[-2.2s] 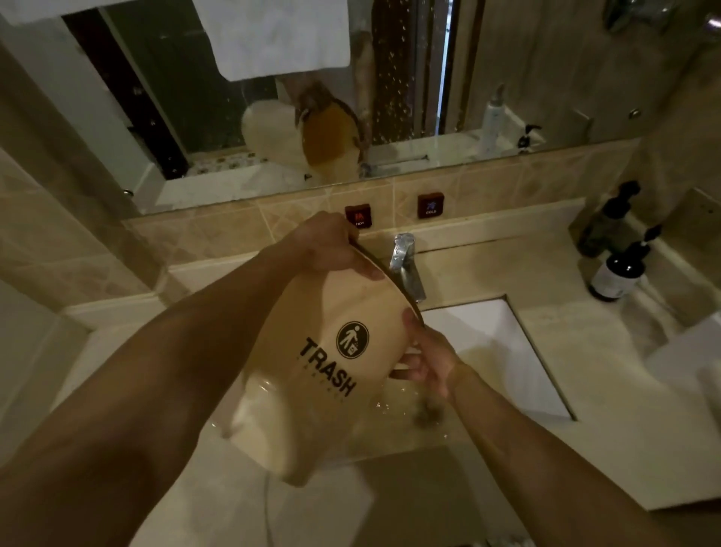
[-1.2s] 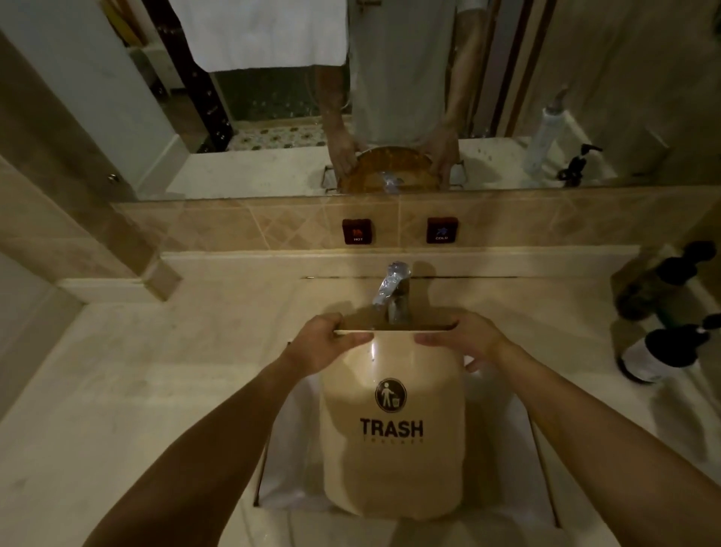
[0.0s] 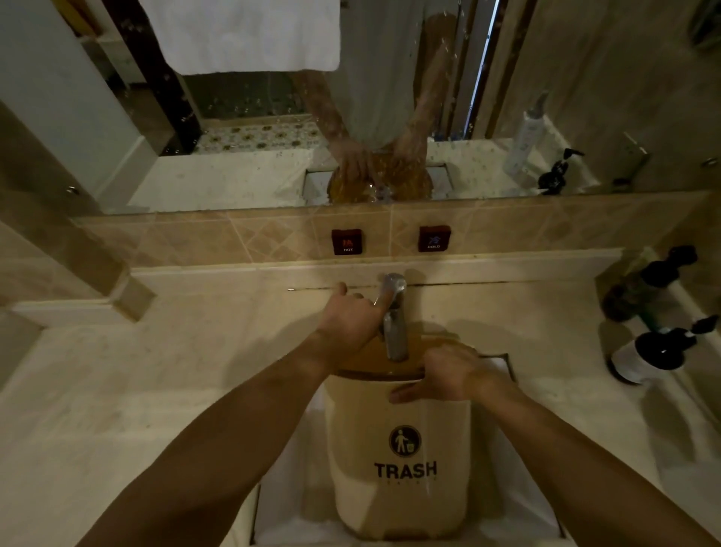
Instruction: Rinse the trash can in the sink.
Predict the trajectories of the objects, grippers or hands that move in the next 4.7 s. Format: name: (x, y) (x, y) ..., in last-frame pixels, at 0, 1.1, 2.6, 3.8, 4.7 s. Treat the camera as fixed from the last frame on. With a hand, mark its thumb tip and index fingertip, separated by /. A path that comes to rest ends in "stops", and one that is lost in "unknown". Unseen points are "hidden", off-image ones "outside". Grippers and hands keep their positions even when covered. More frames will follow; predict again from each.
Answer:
left hand: (373, 315)/(390, 271) (394, 385)/(376, 393) (386, 381)/(380, 383) (387, 381)/(372, 386) (386, 381)/(371, 386)

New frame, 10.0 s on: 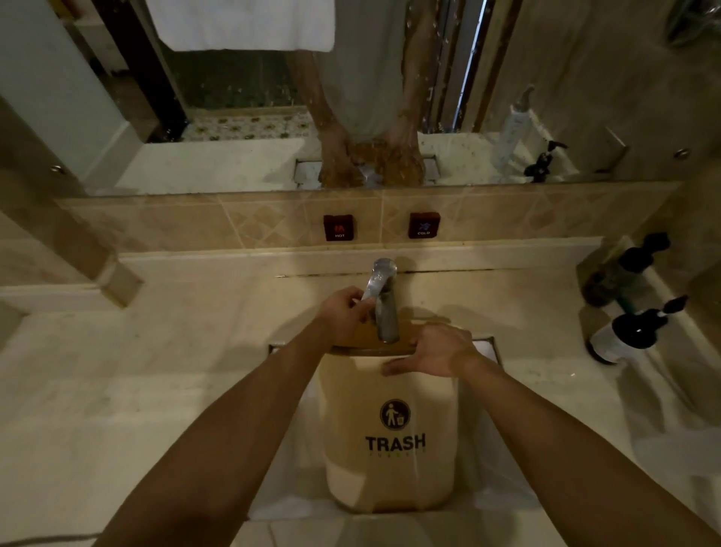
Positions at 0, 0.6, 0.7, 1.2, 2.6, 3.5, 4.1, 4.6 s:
beige plastic trash can: (390, 423) (359, 435) (358, 419) (293, 476) (386, 522) (408, 535) (330, 512) (392, 523)
left hand: (377, 300)/(372, 311) (403, 359)/(363, 352) (404, 357)/(351, 344) (342, 405)/(288, 382) (339, 459)/(299, 442) (336, 447)/(300, 460) (320, 442)/(266, 440) (329, 459)/(297, 452)
right hand: (377, 368)/(415, 363) (391, 363)/(405, 358) (391, 362)/(403, 362) (329, 421)/(339, 402) (431, 443)/(476, 410) (407, 437)/(452, 405) (396, 450)/(436, 423) (395, 447)/(437, 412)

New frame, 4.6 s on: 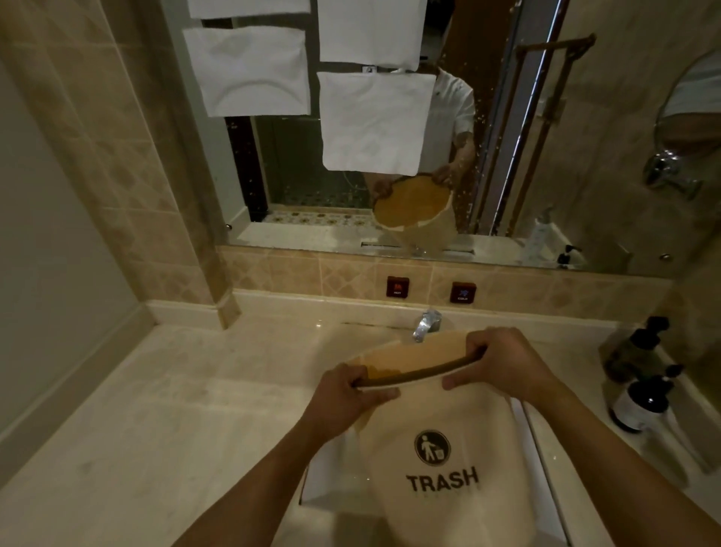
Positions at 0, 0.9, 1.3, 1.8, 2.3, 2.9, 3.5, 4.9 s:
beige plastic trash can: (439, 445) (466, 427) (414, 407) (390, 401) (421, 421) (424, 426) (436, 437) (349, 417)
left hand: (400, 398)/(376, 400) (420, 396)/(408, 397) (425, 378)/(399, 367) (400, 373)/(372, 363) (415, 388)/(393, 380) (408, 389)/(382, 384) (398, 394)/(388, 400) (420, 405)/(400, 382)
right hand: (444, 392)/(472, 373) (471, 388)/(500, 363) (469, 404)/(496, 395) (438, 393)/(455, 382) (461, 406)/(487, 390) (450, 395)/(474, 377) (439, 383)/(462, 364) (410, 427)/(417, 416)

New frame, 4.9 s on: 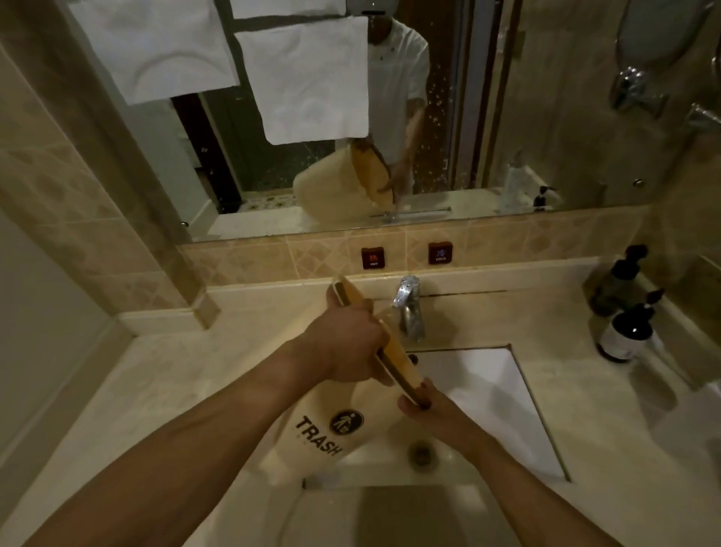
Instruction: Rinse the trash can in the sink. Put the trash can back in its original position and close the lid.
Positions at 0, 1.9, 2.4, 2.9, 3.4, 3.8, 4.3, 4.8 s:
beige plastic trash can: (329, 400) (289, 372) (324, 320) (384, 348) (398, 391) (346, 387) (197, 403) (132, 413)
left hand: (396, 377)/(375, 357) (343, 366)/(322, 336) (278, 407)/(264, 393) (303, 452)/(311, 445) (361, 504)/(371, 470) (318, 530)/(313, 516) (79, 477)/(87, 459) (61, 396)/(62, 386)
right hand: (394, 399)/(402, 386) (392, 354)/(379, 359) (397, 367)/(416, 318) (498, 413)/(550, 336) (552, 444)/(592, 360) (477, 396)/(503, 286) (293, 388)/(324, 335) (168, 362)/(199, 371)

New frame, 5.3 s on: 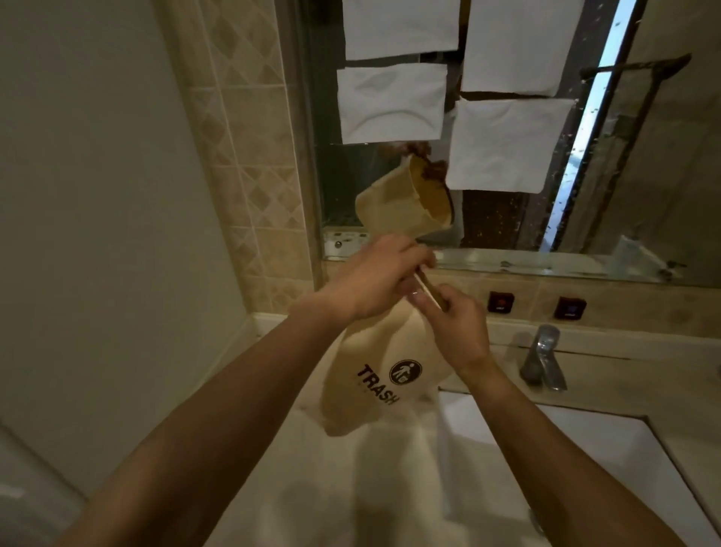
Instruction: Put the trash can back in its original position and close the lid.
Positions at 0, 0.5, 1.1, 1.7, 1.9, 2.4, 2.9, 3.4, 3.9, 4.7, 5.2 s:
beige plastic trash can: (381, 361) (387, 320) (377, 360) (388, 376) (388, 378) (374, 372) (371, 378) stops
left hand: (412, 280)/(424, 259) (292, 281)/(294, 287) (338, 312)/(328, 304) (343, 346)/(333, 329) (341, 347)/(332, 329) (333, 357)/(320, 331) (320, 425)/(295, 369) (288, 510)/(260, 418) (197, 540)/(186, 437) (206, 523)/(188, 433) (209, 509)/(193, 423)
right hand: (420, 287)/(420, 299) (473, 325)/(453, 340) (401, 429)/(392, 427) (400, 444)/(392, 450) (401, 441)/(393, 449) (408, 403)/(416, 389) (430, 443)/(460, 393) (440, 516)/(486, 431) (375, 543)/(440, 458) (362, 530)/(433, 443) (366, 519)/(435, 441)

